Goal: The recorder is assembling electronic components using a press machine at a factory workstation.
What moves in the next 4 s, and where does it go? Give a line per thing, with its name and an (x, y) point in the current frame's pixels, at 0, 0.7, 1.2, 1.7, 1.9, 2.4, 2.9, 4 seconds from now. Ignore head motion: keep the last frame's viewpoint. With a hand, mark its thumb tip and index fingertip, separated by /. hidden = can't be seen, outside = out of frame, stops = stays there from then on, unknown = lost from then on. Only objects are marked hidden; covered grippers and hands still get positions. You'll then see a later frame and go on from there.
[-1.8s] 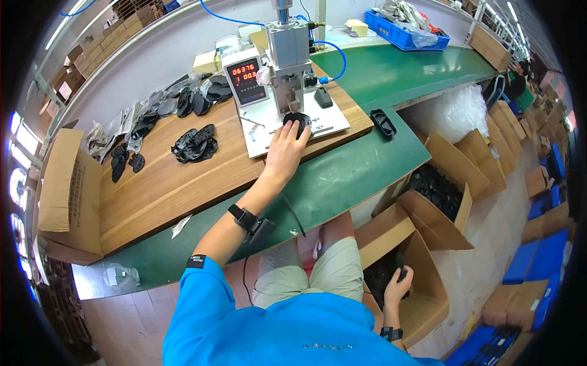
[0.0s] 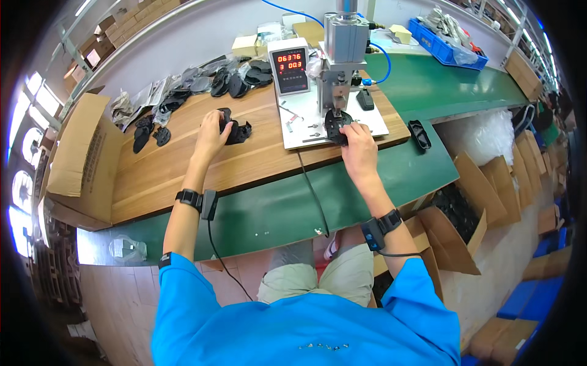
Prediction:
black oval plastic part: (338, 125) (338, 125) (337, 124) (404, 231) (404, 267) (396, 260) (391, 262) (387, 265)
black oval plastic part: (225, 120) (245, 170) (268, 150) (341, 124) (345, 138) (338, 130) (338, 122) (338, 123)
left hand: (229, 126)/(224, 117) (251, 188)/(250, 169) (260, 171)/(269, 151) (333, 147)/(348, 130) (335, 161)/(350, 141) (331, 153)/(345, 134) (335, 145)/(346, 127) (333, 147)/(347, 127)
right hand: (347, 143)/(344, 131) (347, 143)/(344, 130) (346, 140)/(342, 130) (402, 241)/(408, 233) (401, 270)/(405, 266) (395, 264)/(397, 261) (391, 266)/(393, 263) (387, 267)/(388, 265)

